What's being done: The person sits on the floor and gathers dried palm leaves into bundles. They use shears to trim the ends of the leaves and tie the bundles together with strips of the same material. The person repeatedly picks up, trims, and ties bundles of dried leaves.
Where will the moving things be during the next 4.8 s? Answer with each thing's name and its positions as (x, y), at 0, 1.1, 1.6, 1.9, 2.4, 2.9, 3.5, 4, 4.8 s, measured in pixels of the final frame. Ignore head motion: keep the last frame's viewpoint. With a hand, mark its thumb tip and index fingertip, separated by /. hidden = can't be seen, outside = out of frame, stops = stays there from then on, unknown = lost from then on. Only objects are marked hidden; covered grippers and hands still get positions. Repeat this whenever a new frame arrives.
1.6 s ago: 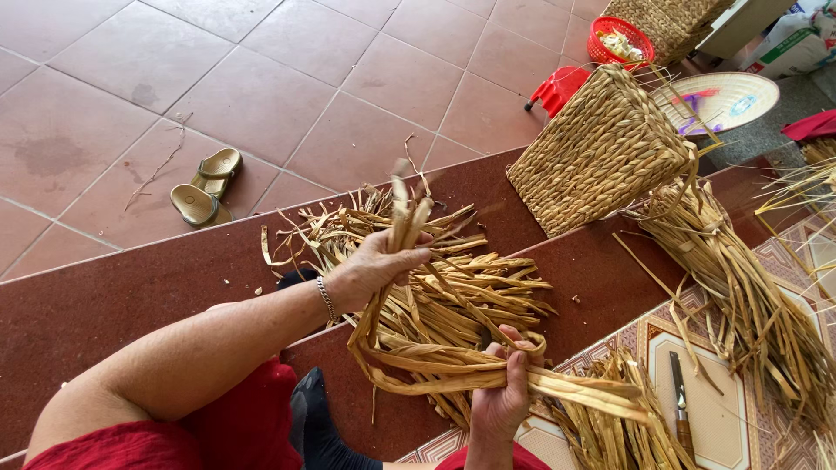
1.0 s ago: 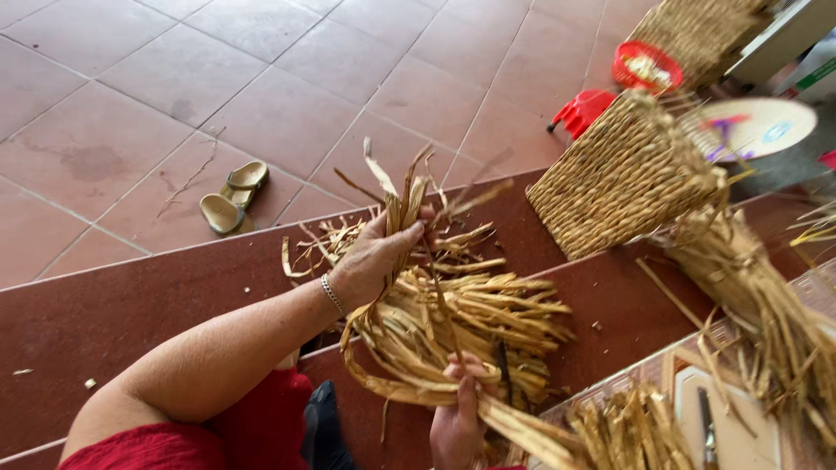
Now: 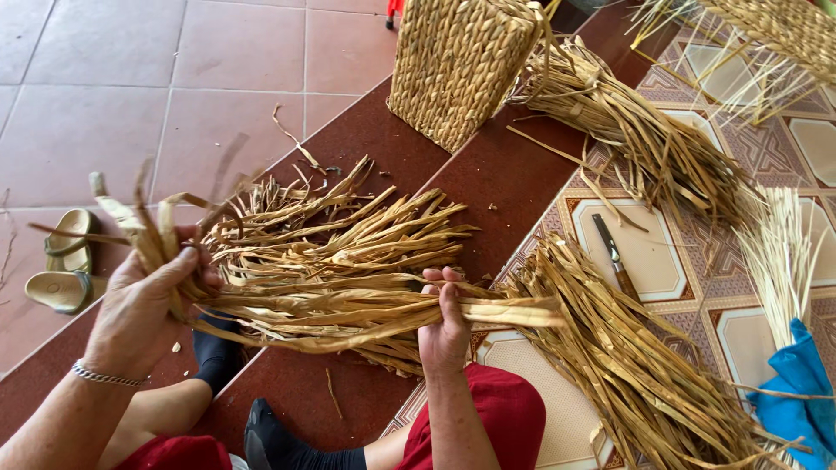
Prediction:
small bunch of dried leaves: (307, 313) (159, 306) (225, 334) (251, 322) (262, 330) (266, 337) stops
black metal shears: (421, 307) (421, 307) (431, 313) (433, 316) (414, 323) (378, 304) (377, 310) (375, 317) (391, 309)
left hand: (185, 254)/(193, 235) outside (272, 247)/(280, 234) (312, 246)/(317, 236) (324, 254)/(328, 240) (332, 265)/(333, 257) (330, 269)/(333, 261) (323, 267)/(329, 260) (328, 263)/(333, 266)
right hand: (452, 288)/(449, 276) (313, 404)/(291, 397) (431, 322)/(443, 305) (438, 333)/(450, 310) (424, 324)/(409, 286) (376, 303)/(362, 277) (380, 311)/(362, 281) (391, 315)/(355, 291) (401, 305)/(372, 282)

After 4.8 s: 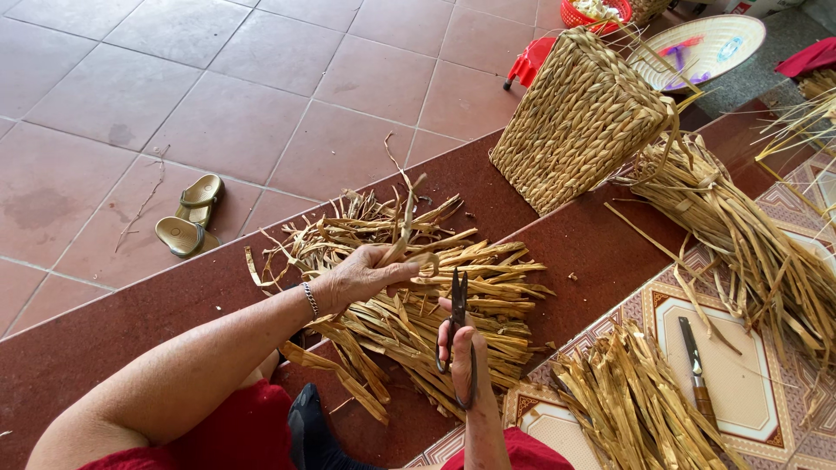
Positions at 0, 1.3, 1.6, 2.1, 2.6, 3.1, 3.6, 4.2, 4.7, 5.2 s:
small bunch of dried leaves: (337, 324) (343, 341) (342, 337) (335, 326) (337, 329) (339, 332) (338, 336) (334, 333) (308, 321) (298, 313)
black metal shears: (458, 333) (436, 337) (470, 332) (473, 337) (465, 336) (477, 336) (480, 338) (476, 338) (522, 337) (446, 342)
left hand: (413, 271)/(415, 276) (411, 309)/(395, 311) (410, 303)/(399, 308) (399, 287)/(395, 291) (399, 292)/(394, 295) (400, 308)/(391, 306) (398, 316)/(387, 316) (386, 313)/(375, 313) (375, 289)/(376, 294) (375, 275)/(375, 272)
right hand: (470, 332)/(443, 302) (420, 336)/(440, 309) (469, 333)/(456, 309) (501, 325)/(449, 314) (493, 326)/(442, 312) (496, 328)/(456, 319) (502, 334)/(460, 308) (498, 335)/(455, 321) (563, 328)/(505, 313) (469, 319)/(420, 327)

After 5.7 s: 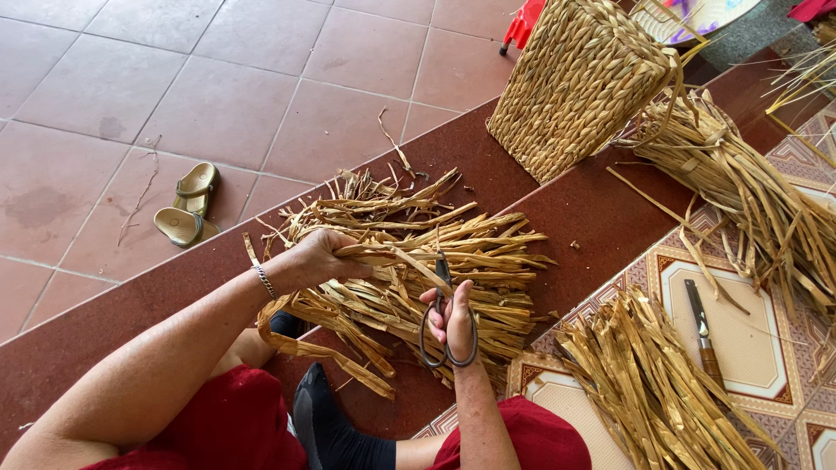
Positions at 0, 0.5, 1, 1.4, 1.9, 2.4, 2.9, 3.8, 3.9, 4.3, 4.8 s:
small bunch of dried leaves: (298, 303) (295, 297) (311, 275) (408, 291) (503, 293) (687, 430) (697, 436) hidden hidden hidden hidden
black metal shears: (445, 307) (501, 306) (461, 289) (476, 301) stops
left hand: (369, 273)/(373, 269) (369, 260)/(372, 254) (351, 188)/(365, 195) (421, 184)/(438, 200) (429, 261)/(433, 202) (442, 312)/(455, 299) (585, 372)/(574, 373) (610, 358)/(594, 362) (613, 359)/(596, 364) (611, 347)/(593, 341) (607, 354)/(599, 348)
right hand: (472, 285)/(424, 303) (504, 283)/(486, 286) (431, 308)/(465, 273) (365, 298)/(401, 251) (600, 265)/(572, 278) outside/(729, 457) outside/(679, 464) (675, 368)/(681, 371) (672, 359)/(678, 361) (637, 374)/(640, 375) (628, 376)/(629, 379)

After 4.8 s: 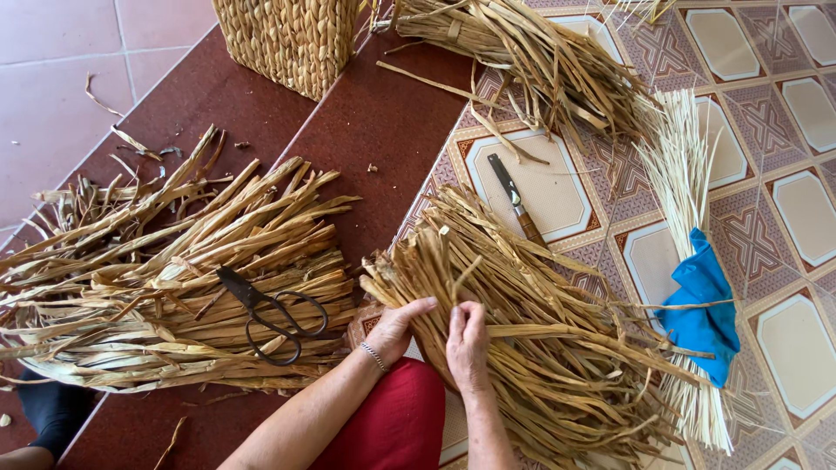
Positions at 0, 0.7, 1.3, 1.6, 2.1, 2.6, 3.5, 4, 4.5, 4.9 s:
thick bundle of dried leaves: (503, 350) (479, 362) (480, 368) (477, 370) (472, 363) (485, 365) (143, 308) outside outside outside
single dried leaf strip: hidden hidden hidden hidden hidden hidden (501, 320) (488, 283) (299, 185) (101, 238)
left hand: (430, 299)/(429, 288) (398, 302)/(401, 299) (399, 310)/(402, 297) (400, 316)/(406, 300) (411, 309)/(414, 302) (429, 329)/(437, 313) (14, 287)/(37, 253) outside outside outside
right hand: (458, 308)/(461, 310) (444, 291)/(449, 290) (423, 301)/(427, 302) (429, 308)/(433, 309) (450, 295)/(448, 296) (619, 321)/(631, 320) (482, 284)/(474, 285) (506, 238)/(503, 235) (338, 225)/(319, 202) (76, 227)/(68, 202)

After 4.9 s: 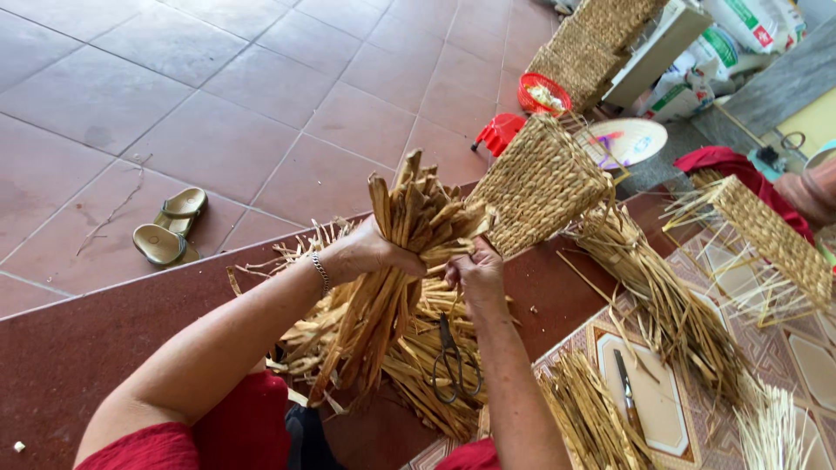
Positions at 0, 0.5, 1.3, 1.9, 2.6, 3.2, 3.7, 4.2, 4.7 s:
thick bundle of dried leaves: (388, 277) (381, 264) (396, 280) (365, 276) (421, 334) (406, 305) (421, 314) (424, 316) (425, 324)
single dried leaf strip: (451, 258) (435, 255) (436, 268) (550, 281) (442, 307) (445, 266) (459, 282) (475, 277) (478, 276)
left hand: (421, 276)/(435, 226) (411, 254)/(421, 216) (424, 279)/(434, 250) (449, 290)/(442, 257) (441, 362)/(487, 288) (454, 289)/(455, 253) (468, 295)/(474, 254) (458, 281)/(465, 250) (459, 305)/(462, 302)
right hand: (450, 248)/(451, 237) (447, 265)/(443, 255) (439, 264)/(441, 268) (465, 290)/(474, 284) (481, 294)/(475, 291) (470, 306)/(465, 297) (471, 306)/(491, 281) (484, 310)/(491, 295) (488, 310)/(490, 289)

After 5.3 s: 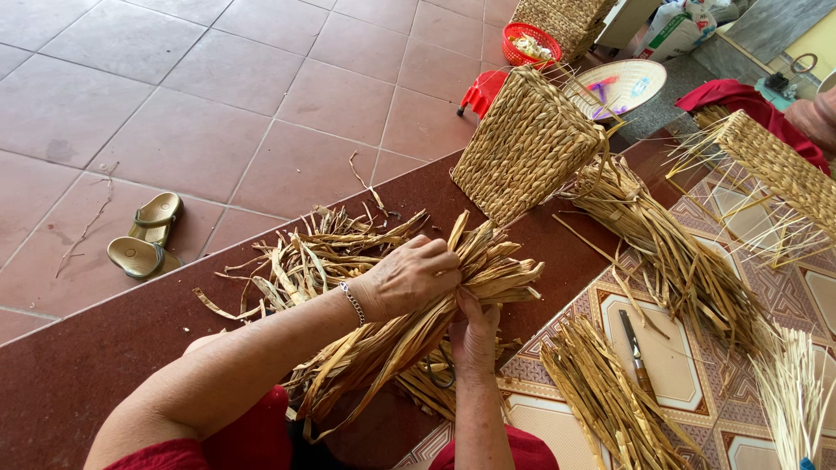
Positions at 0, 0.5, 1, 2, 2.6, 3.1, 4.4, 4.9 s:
thick bundle of dried leaves: (408, 324) (407, 324) (395, 320) (392, 318) (399, 264) (349, 217) (661, 277) (661, 277)
single dried leaf strip: (458, 272) (458, 273) (451, 277) (439, 283) (437, 215) hidden (606, 233) (606, 233)
left hand: (447, 284)/(453, 281) (436, 295)/(460, 273) (431, 295)/(444, 282) (424, 282)/(422, 233) (418, 284)/(424, 254) (377, 124)/(379, 110) (516, 323)/(515, 326) (531, 379)/(530, 387)
right hand: (461, 295)/(473, 273) (478, 289)/(475, 267) (463, 287)/(457, 274) (478, 292)/(468, 273) (485, 311)/(473, 250) (362, 402)/(360, 324) (648, 385)/(671, 370) (592, 372)/(624, 358)

